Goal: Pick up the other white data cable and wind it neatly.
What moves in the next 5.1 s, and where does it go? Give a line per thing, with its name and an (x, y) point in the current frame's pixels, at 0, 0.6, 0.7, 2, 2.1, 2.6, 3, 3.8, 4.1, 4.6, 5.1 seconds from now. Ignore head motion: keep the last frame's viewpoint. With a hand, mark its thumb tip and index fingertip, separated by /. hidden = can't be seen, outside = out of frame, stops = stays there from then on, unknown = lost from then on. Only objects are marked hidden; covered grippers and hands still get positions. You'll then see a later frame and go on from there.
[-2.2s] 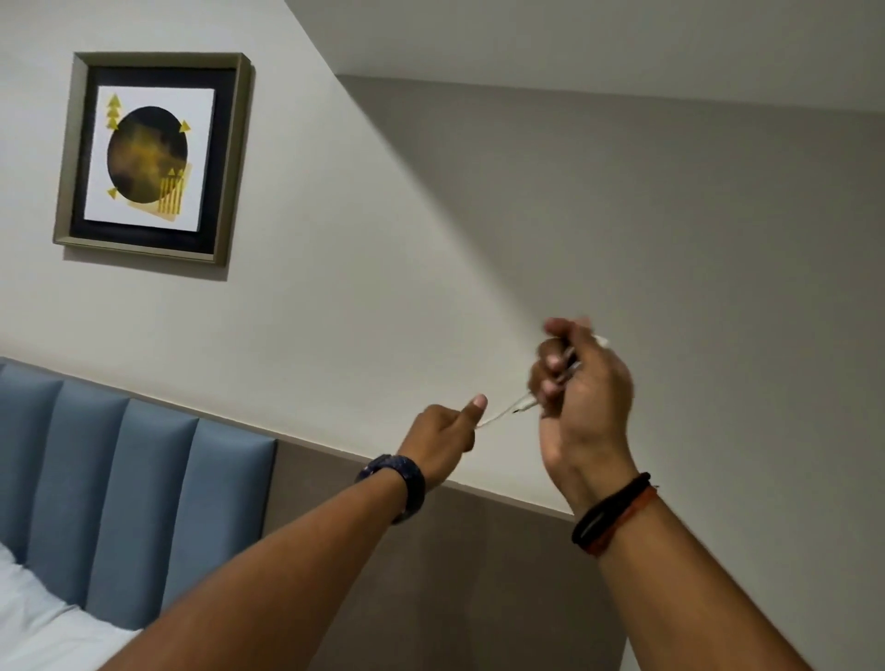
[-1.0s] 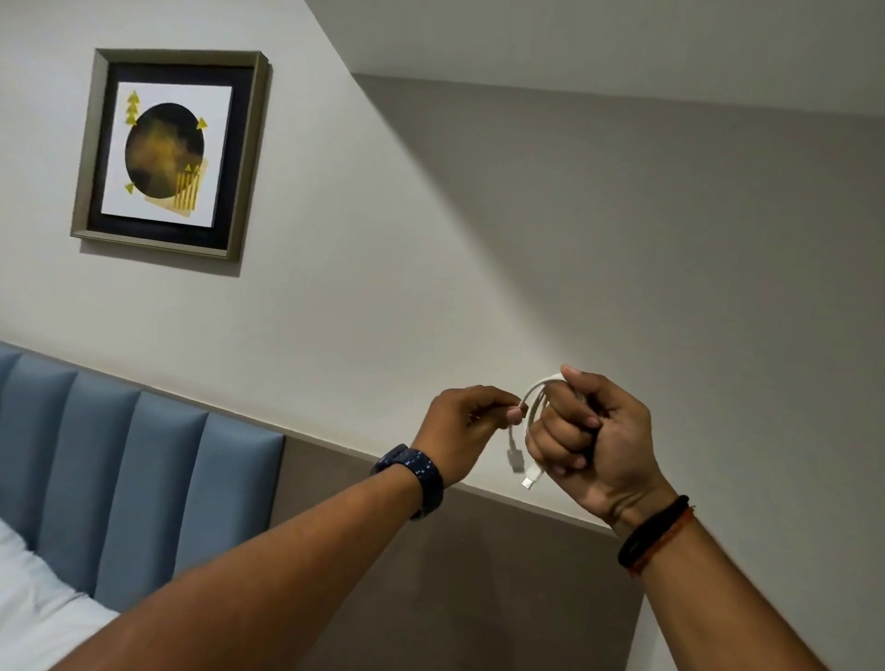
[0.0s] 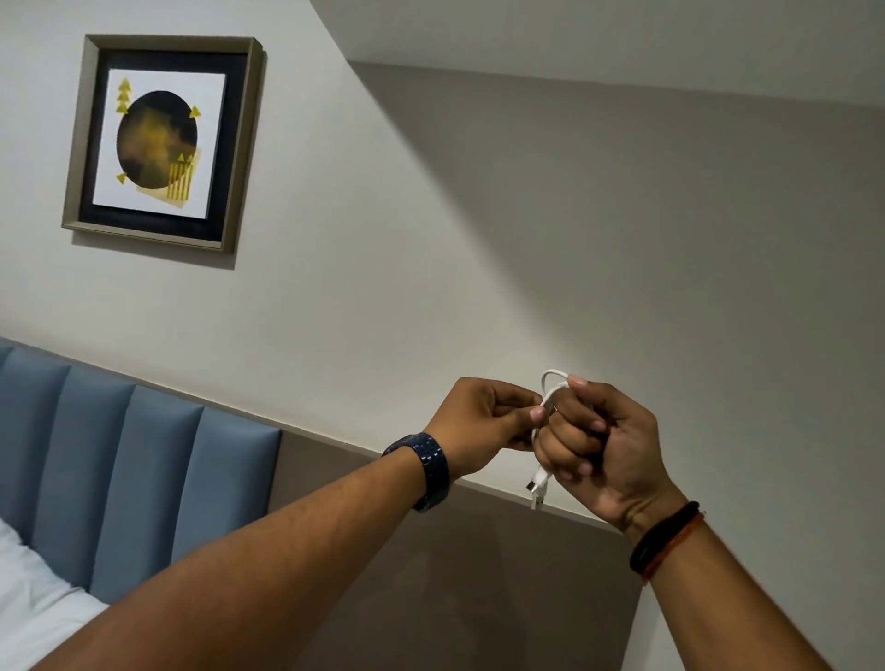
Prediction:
white data cable: (549, 418) (536, 423) (538, 426) (528, 451) (527, 454) (528, 467) (522, 454) (528, 451) (529, 449) (516, 448) (501, 452)
left hand: (539, 411)/(544, 407) (512, 399)/(522, 398) (515, 403)/(525, 403) (512, 456)/(504, 442) (506, 452)/(505, 442) (468, 434)/(481, 437) (463, 417)/(472, 412) (516, 428)/(520, 408) (519, 442)/(515, 394) (510, 434)/(506, 404) (487, 435)/(462, 417)
right hand: (569, 378)/(597, 430) (554, 392)/(540, 435) (554, 395)/(543, 436) (537, 427)/(541, 455) (535, 428)/(540, 455) (541, 440)/(550, 473) (539, 437)/(529, 463) (544, 427)/(532, 453) (541, 423)/(527, 448) (533, 429)/(522, 448) (514, 446)/(513, 460)

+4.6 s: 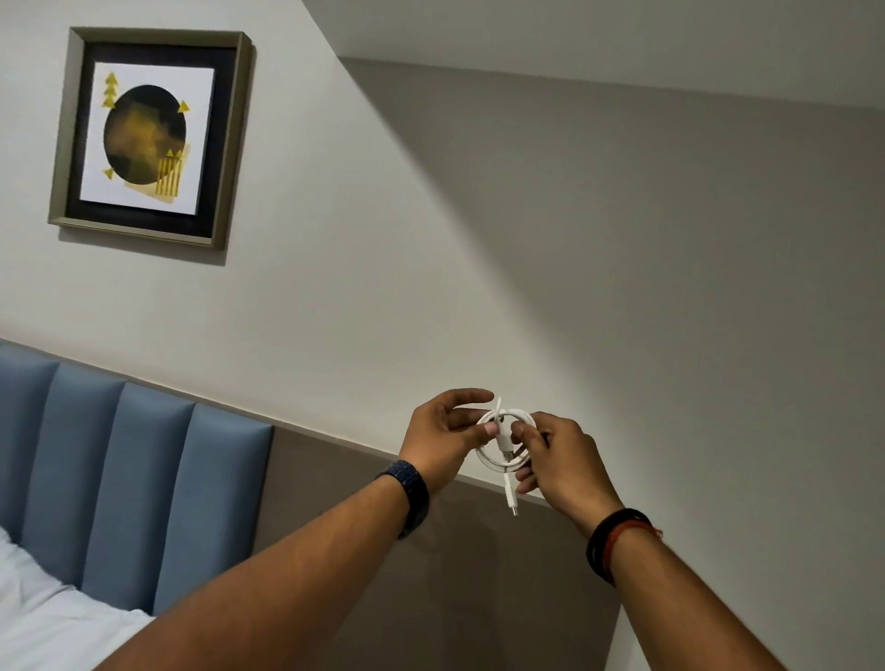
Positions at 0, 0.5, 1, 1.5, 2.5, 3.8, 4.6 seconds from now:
white data cable: (505, 440) (490, 444) (502, 461) (516, 467) (502, 450) (517, 449) (503, 439)
left hand: (498, 427)/(495, 397) (476, 428)/(451, 411) (499, 469)/(489, 434) (445, 445)/(447, 451) (474, 445)/(453, 435) (505, 475)/(502, 455) (465, 435)/(487, 416)
right hand: (521, 421)/(511, 441) (503, 439)/(501, 452) (517, 443)/(515, 465) (541, 454)/(539, 480) (517, 442)/(509, 464) (532, 442)/(526, 463) (516, 432)/(508, 455)

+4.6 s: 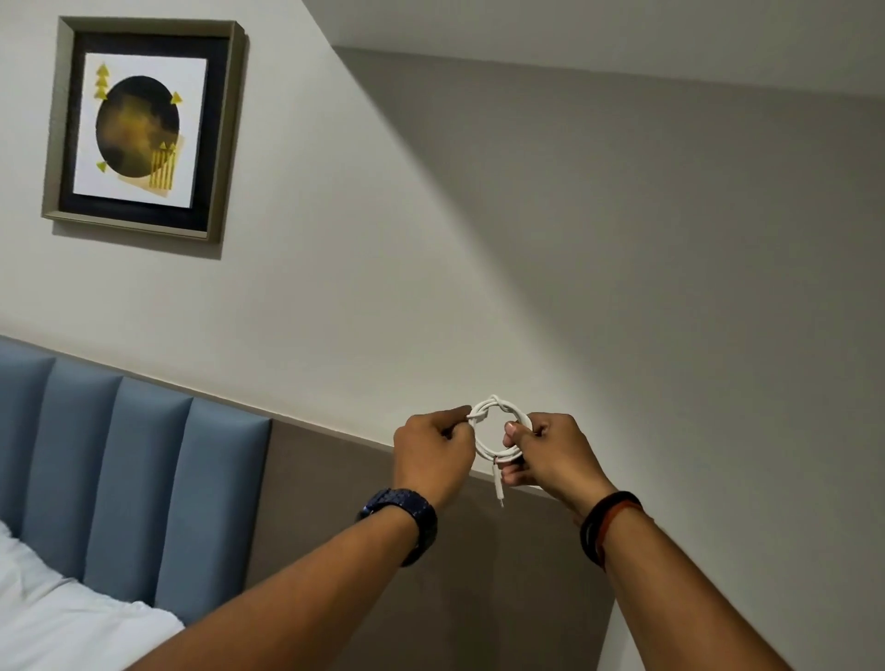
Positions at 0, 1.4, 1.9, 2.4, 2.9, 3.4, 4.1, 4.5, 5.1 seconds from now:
white data cable: (499, 430) (504, 433) (501, 442) (507, 447) (487, 449) (472, 436) (493, 444) (500, 451) (502, 436)
left hand: (461, 427)/(483, 408) (489, 405)/(491, 422) (488, 410)/(483, 422) (495, 422)/(488, 442) (473, 422)/(467, 447) (454, 412)/(459, 423) (480, 425)/(483, 429) (493, 430)/(499, 436) (486, 418)/(488, 423)
right hand: (512, 423)/(504, 446) (528, 454)/(523, 438) (502, 431)/(504, 444) (515, 434)/(507, 437) (495, 460)/(501, 454) (516, 453)/(514, 455) (491, 459)/(508, 461) (509, 461)/(505, 471) (519, 448)/(518, 450)

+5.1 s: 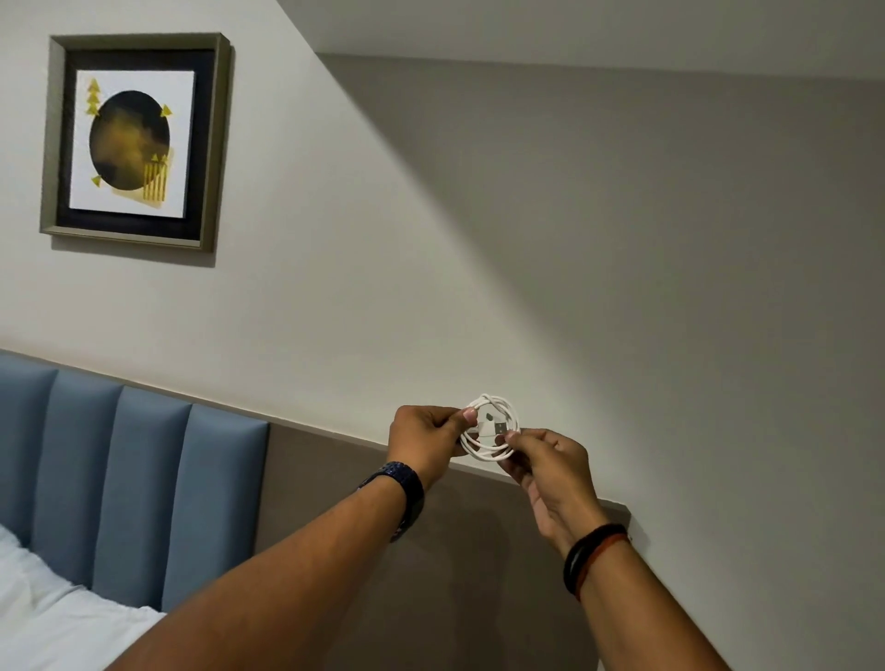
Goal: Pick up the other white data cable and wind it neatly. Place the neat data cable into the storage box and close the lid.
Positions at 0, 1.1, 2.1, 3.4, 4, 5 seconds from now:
white data cable: (488, 429) (501, 422) (493, 462) (524, 541) outside outside
left hand: (472, 413)/(475, 417) (489, 407)/(496, 413) (476, 445)/(480, 449) (508, 535)/(499, 553) outside outside
right hand: (505, 441)/(504, 442) (515, 439)/(542, 434) (513, 476)/(505, 467) (534, 535)/(540, 529) outside outside

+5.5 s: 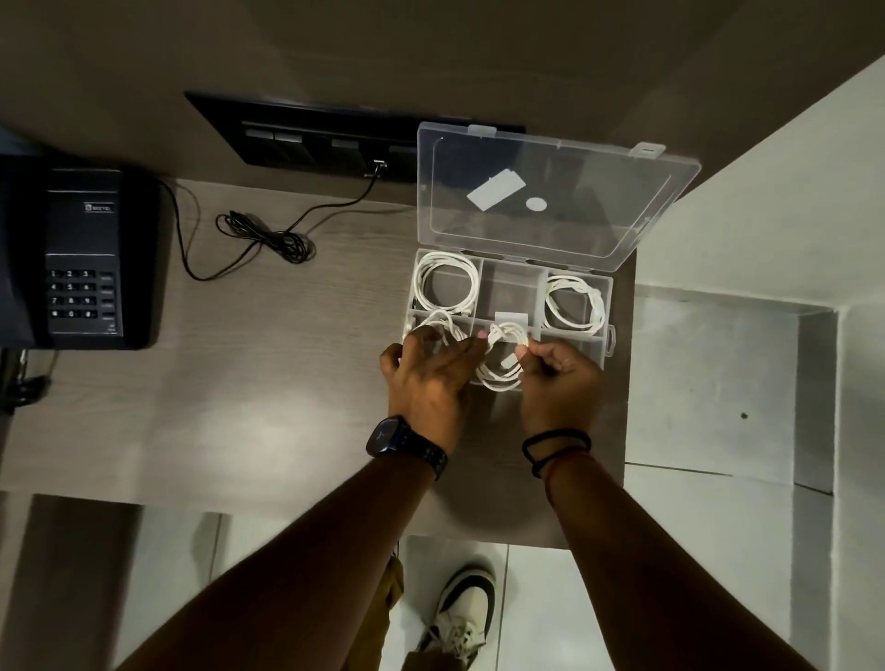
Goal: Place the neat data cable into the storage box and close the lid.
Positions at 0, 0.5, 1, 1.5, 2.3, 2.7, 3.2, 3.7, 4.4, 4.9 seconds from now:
clear plastic storage box with lid: (514, 297) (514, 297) (514, 297) (514, 297) (514, 297) (516, 290) (513, 329) (511, 318) (510, 308) (517, 272)
left hand: (464, 363)/(484, 336) (473, 363)/(481, 334) (481, 365)/(496, 344) (483, 377)/(490, 338) (489, 353)/(493, 343) (490, 249)/(493, 166) (442, 318)/(457, 289) (437, 379)/(453, 343) (437, 362)/(451, 347) (453, 321)/(459, 281)
right hand: (521, 346)/(524, 341) (527, 339)/(520, 343) (528, 341)/(535, 331) (505, 372)/(517, 347) (506, 367)/(518, 344) (613, 251)/(681, 180) (612, 328)/(607, 304) (550, 408)/(554, 369) (562, 401)/(559, 368) (570, 350)/(575, 316)

